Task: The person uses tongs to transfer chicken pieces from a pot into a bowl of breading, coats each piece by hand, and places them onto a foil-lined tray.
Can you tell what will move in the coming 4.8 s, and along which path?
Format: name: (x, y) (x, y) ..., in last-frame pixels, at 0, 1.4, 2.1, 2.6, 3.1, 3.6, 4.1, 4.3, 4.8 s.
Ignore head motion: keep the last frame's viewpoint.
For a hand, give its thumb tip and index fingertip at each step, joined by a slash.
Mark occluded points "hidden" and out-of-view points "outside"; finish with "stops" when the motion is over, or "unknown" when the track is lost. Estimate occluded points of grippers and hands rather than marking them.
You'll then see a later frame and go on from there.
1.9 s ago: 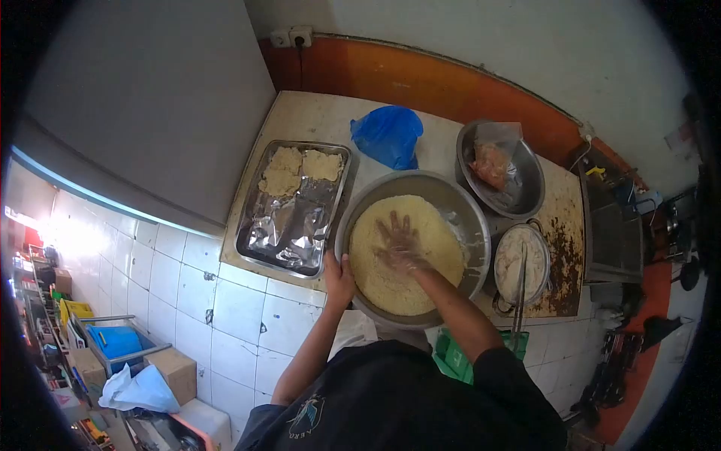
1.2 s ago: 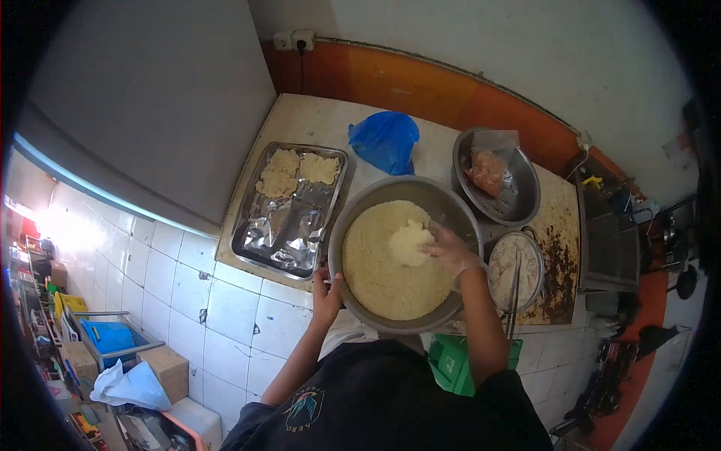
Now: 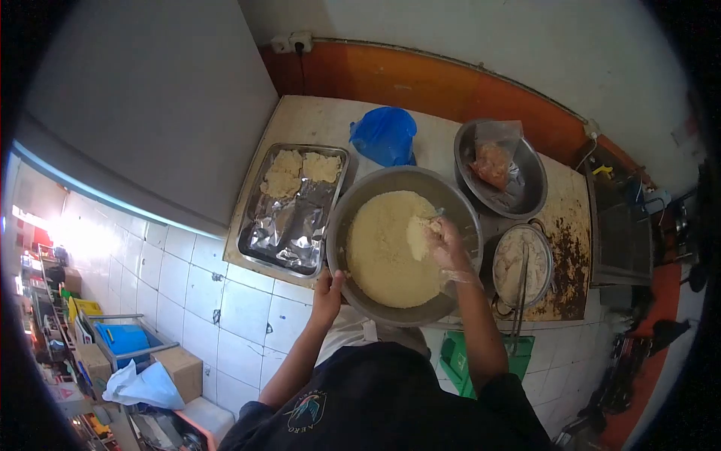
metal tongs: (522, 293) (522, 293) (522, 293) (522, 293) (546, 293) (557, 293) (546, 294) (548, 287) (542, 300)
chicken piece: (421, 237) (328, 186) (316, 180) (316, 187) stops
left hand: (339, 271)/(343, 271) (262, 259)/(255, 259) (268, 261)/(260, 258) (292, 278)/(289, 273) (335, 253)/(328, 244) (329, 253)/(324, 244) (336, 253)/(329, 244) (330, 254)/(325, 245) (328, 254)/(320, 244)
right hand: (429, 230)/(430, 224) (327, 189)/(336, 178) (282, 193)/(295, 172) (467, 269)/(491, 259) (547, 324)/(558, 316) (571, 323)/(582, 304) (554, 320)/(559, 322) (558, 315)/(559, 320) (554, 324)/(560, 328)

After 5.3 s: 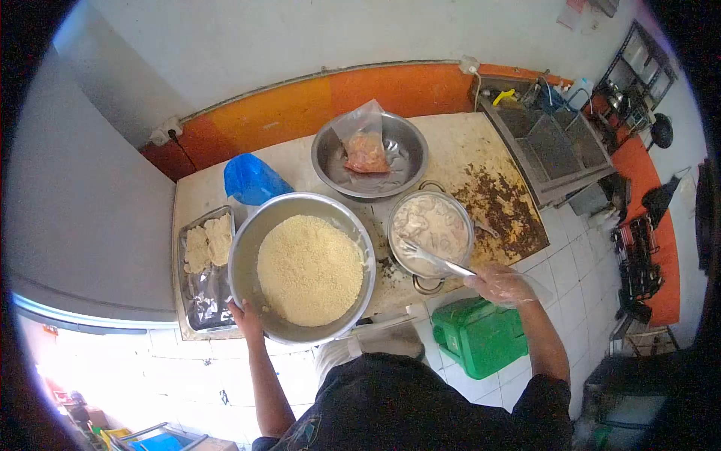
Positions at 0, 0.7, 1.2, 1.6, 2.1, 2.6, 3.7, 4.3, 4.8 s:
metal tongs: (443, 262) (435, 260) (448, 260) (458, 255) (463, 261) (454, 268) (449, 246) (460, 247) (455, 249)
chicken piece: hidden hidden (414, 237) (421, 230) (422, 236) (422, 240) (422, 222) (442, 207) (436, 213)
left hand: (246, 303)/(239, 298) (244, 303)/(235, 298) (245, 303)/(238, 298) (244, 302)/(238, 298) (245, 303)/(237, 298) (245, 302)/(239, 297) (246, 302)/(239, 296) (235, 281)/(235, 279) (230, 279)/(233, 277)
right hand: (468, 279)/(473, 278) (454, 274)/(459, 276) (475, 285)/(480, 288) (491, 284)/(496, 284) (503, 279)/(509, 265) (487, 297)/(495, 271) (473, 273)/(476, 273) (475, 290)/(481, 285) (470, 291)/(476, 285)

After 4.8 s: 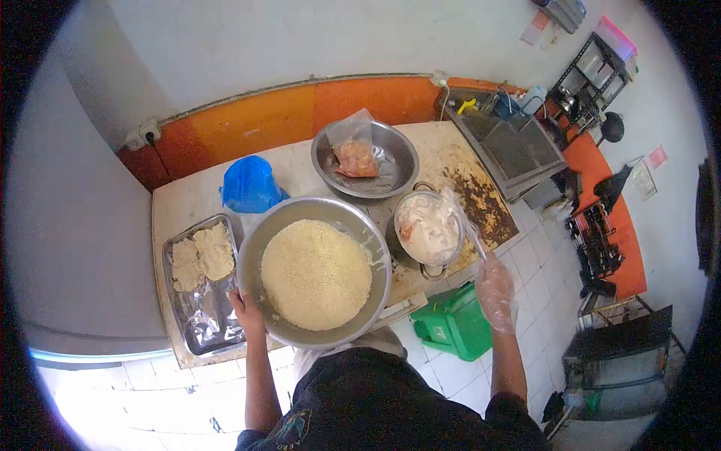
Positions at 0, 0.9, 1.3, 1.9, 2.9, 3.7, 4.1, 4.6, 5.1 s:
metal tongs: (470, 232) (406, 260) (441, 237) (441, 259) stops
chicken piece: (446, 206) (307, 288) (307, 288) hidden hidden hidden hidden (303, 281) hidden
right hand: (486, 264)/(488, 260) (433, 295)/(435, 280) (436, 246)/(436, 239) (307, 241)/(308, 235) (293, 276)/(288, 255) (294, 275)/(297, 249) (286, 273)/(285, 255) (306, 282)/(303, 266) (321, 297)/(316, 288)

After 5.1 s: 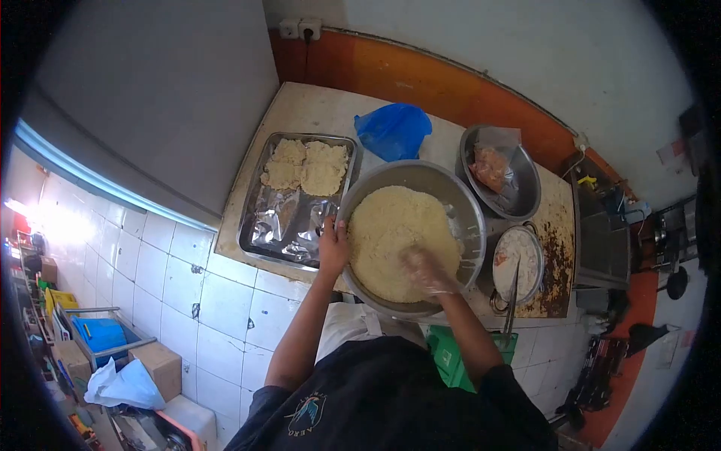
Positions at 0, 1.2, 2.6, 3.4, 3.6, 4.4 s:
chicken piece: hidden hidden (408, 236) (425, 235) (428, 227) (268, 195)
left hand: (341, 220)/(338, 217) (342, 225)/(338, 219) (346, 224)/(340, 218) (315, 245)/(315, 241) (276, 266)/(279, 263) (261, 249)/(250, 249)
right hand: (404, 268)/(403, 257) (389, 228)/(401, 202) (399, 244)/(407, 227) (426, 237)/(432, 220) (426, 233)/(434, 213) (279, 199)/(288, 186)

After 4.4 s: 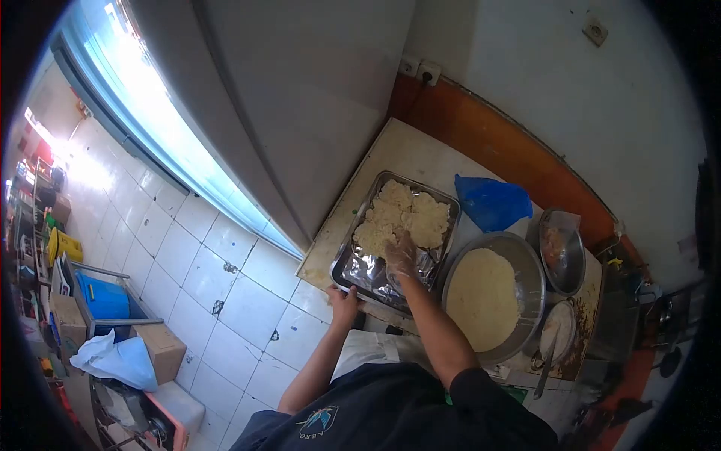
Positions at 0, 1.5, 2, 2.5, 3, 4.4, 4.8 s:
large metal bowl of breadcrumbs: (492, 298) (495, 300) (493, 298) (489, 297) (482, 294) (471, 288) (489, 296)
metal tongs: (548, 365) (556, 349) (576, 357) (577, 365) (576, 358) (573, 363) (594, 367)
chicken piece: hidden hidden hidden hidden (576, 361) (584, 337) (611, 336)
left hand: (355, 286)/(340, 281) (448, 296)/(442, 286) (452, 296)/(444, 284) (445, 294)/(436, 284) (436, 291)/(422, 278) (416, 285)/(408, 275) (443, 298)/(440, 291)
right hand: (388, 242)/(397, 231) (545, 368)/(560, 362) (580, 379)/(589, 369) (587, 385)/(594, 373) (594, 366)/(595, 363) (579, 385)/(576, 383) (589, 394)/(590, 392)

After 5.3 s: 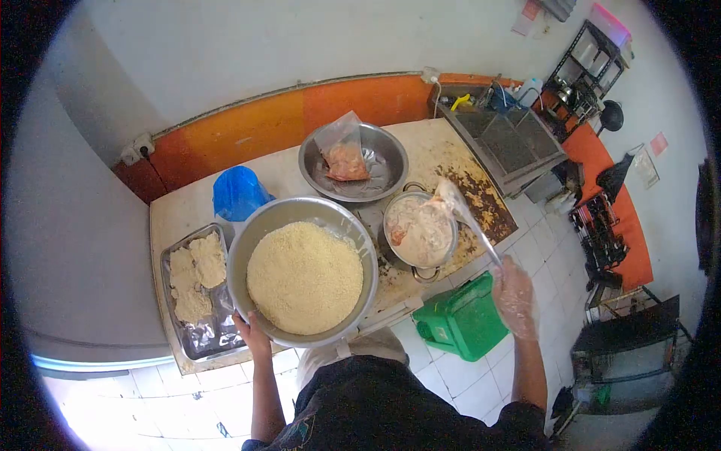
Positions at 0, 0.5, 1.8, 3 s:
metal tongs: (477, 230) (458, 249) (420, 254) (420, 254)
chicken piece: (444, 200) (431, 217) (297, 284) hidden
right hand: (501, 269)/(505, 265) (471, 285)/(476, 282) (374, 261)/(370, 250) (302, 265)/(299, 254)

